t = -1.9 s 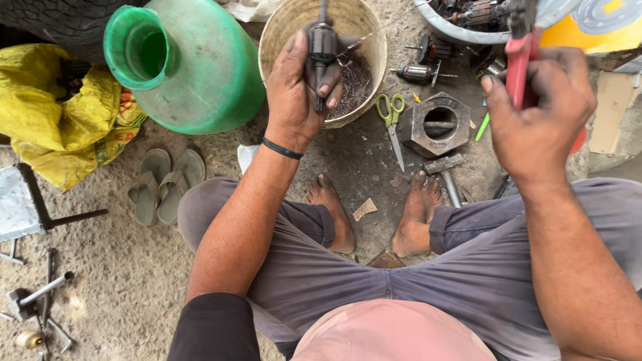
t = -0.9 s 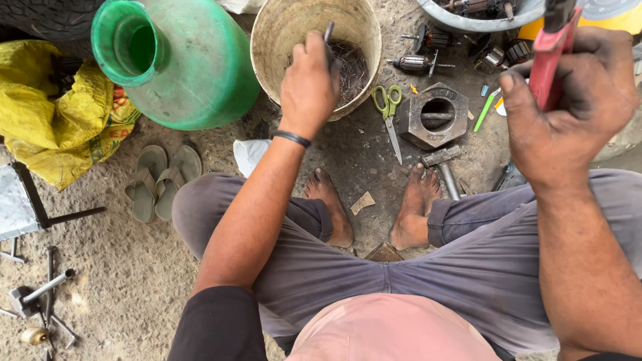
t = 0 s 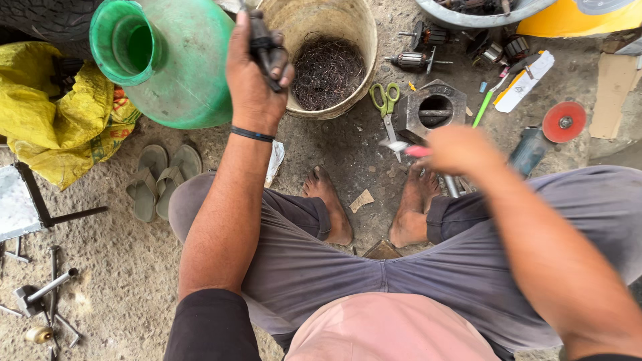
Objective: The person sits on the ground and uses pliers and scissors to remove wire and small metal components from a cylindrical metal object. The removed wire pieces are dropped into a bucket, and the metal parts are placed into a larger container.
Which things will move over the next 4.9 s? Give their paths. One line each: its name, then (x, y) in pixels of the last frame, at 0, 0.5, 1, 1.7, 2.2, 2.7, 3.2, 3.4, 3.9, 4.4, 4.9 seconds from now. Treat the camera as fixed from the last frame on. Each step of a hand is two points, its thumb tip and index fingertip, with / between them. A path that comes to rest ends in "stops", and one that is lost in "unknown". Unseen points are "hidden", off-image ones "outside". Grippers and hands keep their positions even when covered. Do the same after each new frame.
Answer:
dark metal motor armature: (261, 42) (357, 62) (352, 55) (348, 61) (348, 67) (379, 68) (351, 56) (351, 49) (344, 47) (328, 59) (356, 117)
red-handled pliers: (409, 149) (373, 162) stops
left hand: (236, 21)/(258, 15) (360, 57)/(360, 30) (337, 41)/(360, 29) (354, 63)/(352, 34) (339, 55)/(353, 38) (371, 92)/(383, 47) (338, 49)/(347, 28) (336, 48)/(337, 19) (325, 43)/(330, 18) (351, 59)/(344, 53) (376, 113)/(383, 105)
right hand: (417, 162)/(444, 161) (381, 101)/(390, 77) (395, 83)/(395, 77) (469, 50)/(469, 50) (393, 105)/(407, 60) (404, 79)/(407, 78) (467, 63)/(466, 72) (458, 97)/(460, 101) (413, 129)/(424, 126) (470, 86)/(476, 89) (461, 57)/(464, 42)

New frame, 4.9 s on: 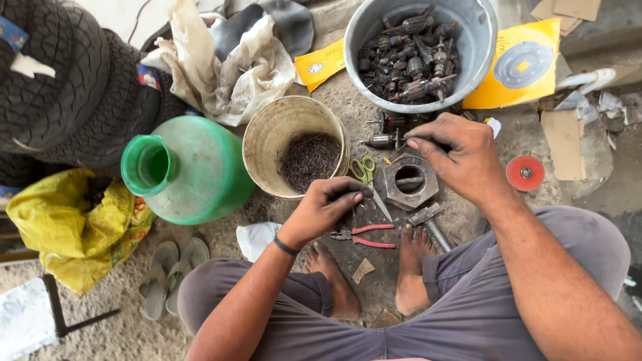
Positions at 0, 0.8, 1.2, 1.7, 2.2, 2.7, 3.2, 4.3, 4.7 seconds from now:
dark metal motor armature: (346, 201) (323, 177) (322, 182) (342, 196) (365, 177) (357, 192) (316, 195) (320, 156) (318, 161)
green-handled scissors: (369, 183) (369, 183) (369, 183) (369, 183) (369, 183) (369, 183) (369, 183) (369, 183) (343, 179)
left hand: (362, 196)/(367, 188) (326, 172)/(333, 158) (321, 181)/(327, 168) (355, 194)/(362, 183) (364, 188)/(368, 173) (363, 175)/(370, 168) (298, 150)/(310, 156) (338, 166)/(329, 140) (337, 172)/(329, 144)
right hand: (419, 147)/(418, 137) (366, 206)/(354, 192) (357, 202)/(355, 192) (388, 170)/(394, 166) (379, 191)/(386, 181) (373, 176)/(372, 170) (350, 194)/(353, 178) (390, 204)/(395, 198) (392, 203)/(397, 201)

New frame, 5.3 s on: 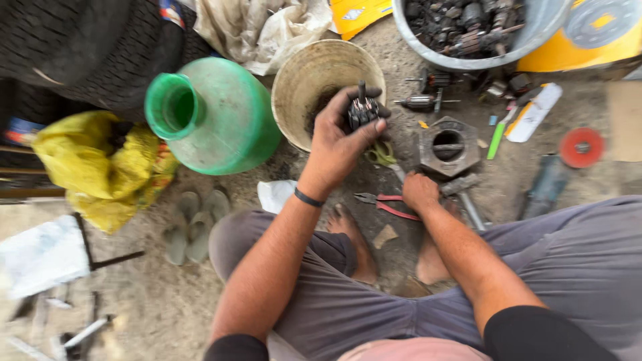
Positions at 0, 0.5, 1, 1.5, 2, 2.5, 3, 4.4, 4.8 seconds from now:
dark metal motor armature: (362, 111) (359, 107) (355, 117) (382, 136) (383, 136) (384, 138) (380, 136) (391, 140) (387, 143)
green-handled scissors: (391, 163) (409, 156) (584, 129) outside hidden hidden hidden (509, 114) (417, 153)
left hand: (383, 125)/(377, 94) (378, 120)/(373, 90) (386, 126)/(360, 105) (406, 144)/(398, 118) (408, 138)/(395, 116) (409, 139)/(397, 122) (405, 135)/(395, 120) (380, 124)/(404, 113) (376, 126)/(401, 115)
right hand: (411, 184)/(414, 177) (416, 182)/(419, 178) (495, 112)/(499, 99) (449, 134)/(443, 123) (454, 137)/(443, 128) (459, 136)/(445, 127) (452, 134)/(439, 124) (467, 106)/(465, 128) (421, 137)/(421, 131)

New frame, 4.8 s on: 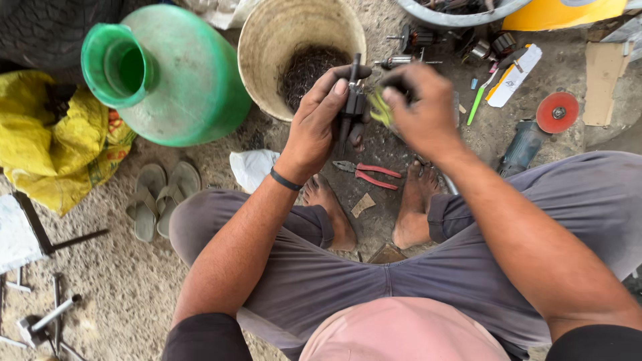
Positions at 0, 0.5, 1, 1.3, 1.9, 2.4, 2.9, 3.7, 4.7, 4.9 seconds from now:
dark metal motor armature: (352, 100) (339, 87) (334, 93) (357, 114) (339, 81) (354, 99) (365, 98) (311, 65) (369, 89) (350, 75)
green-handled scissors: (382, 110) (376, 168) stops
left hand: (339, 81)/(367, 69) (326, 68)/(346, 71) (316, 72)/(345, 58) (371, 126)/(362, 96) (318, 75)/(333, 57) (344, 92)/(361, 75) (359, 111)/(368, 81) (290, 66)/(306, 47) (372, 97)/(372, 74) (343, 75)/(344, 57)
right hand: (390, 96)/(390, 89) (360, 133)/(370, 130) (411, 91)/(422, 94) (447, 65)/(459, 64) (405, 108)/(411, 106) (389, 104)/(404, 71) (402, 82)/(401, 80) (388, 124)/(398, 121) (398, 108)/(399, 94) (372, 131)/(376, 122)

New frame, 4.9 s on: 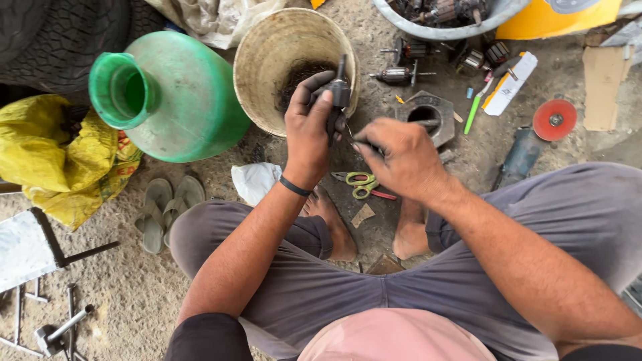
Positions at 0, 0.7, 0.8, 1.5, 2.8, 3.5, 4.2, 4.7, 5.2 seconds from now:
dark metal motor armature: (338, 93) (329, 99) (324, 91) (318, 99) (259, 85) (278, 92) (299, 92) (297, 94) (316, 101)
green-handled scissors: (366, 183) (366, 183) (366, 183) (366, 183) (366, 183) (366, 183) (369, 174) (407, 108) (528, 20)
left hand: (330, 93)/(332, 76) (344, 109)/(332, 79) (323, 98)/(322, 74) (299, 89)/(326, 80) (234, 85)/(264, 61) (268, 103)/(289, 67) (306, 108)/(303, 70) (306, 108)/(304, 71) (328, 121)/(316, 77)
right hand: (359, 146)/(363, 137) (425, 80)/(422, 77) (421, 92)/(416, 96) (385, 104)/(408, 112) (321, 125)/(321, 119) (341, 155)/(346, 150) (377, 173)/(379, 171) (411, 128)/(425, 109) (461, 61)/(470, 40)

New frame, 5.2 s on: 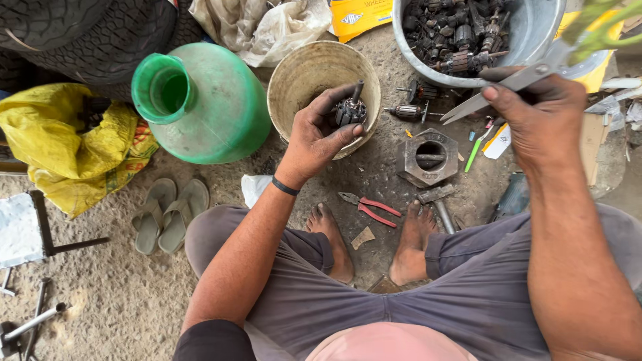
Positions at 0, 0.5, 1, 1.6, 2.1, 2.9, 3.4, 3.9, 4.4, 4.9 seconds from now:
dark metal motor armature: (350, 113) (357, 118) (364, 122) (366, 127) (364, 134) (367, 145) (366, 149) (373, 133) (372, 139) (367, 142)
green-handled scissors: (547, 66) (517, 111) (480, 121) (478, 122) (491, 119) (489, 122) (486, 120) (516, 112) (499, 117) (485, 121)
left hand: (359, 132)/(353, 92) (374, 132)/(368, 93) (370, 138)/(378, 100) (375, 143)/(382, 105) (374, 149)/(383, 111) (368, 159)/(395, 120) (363, 162)/(396, 119) (381, 150)/(388, 110) (393, 160)/(377, 123) (394, 150)/(369, 121)
right hand: (484, 95)/(492, 79) (454, 121)/(458, 110) (420, 126)/(419, 113) (423, 127)/(422, 114) (435, 124)/(434, 112) (435, 131)/(432, 123) (435, 134)/(432, 126) (464, 116)/(463, 113) (450, 124)/(449, 120) (437, 127)/(436, 119)

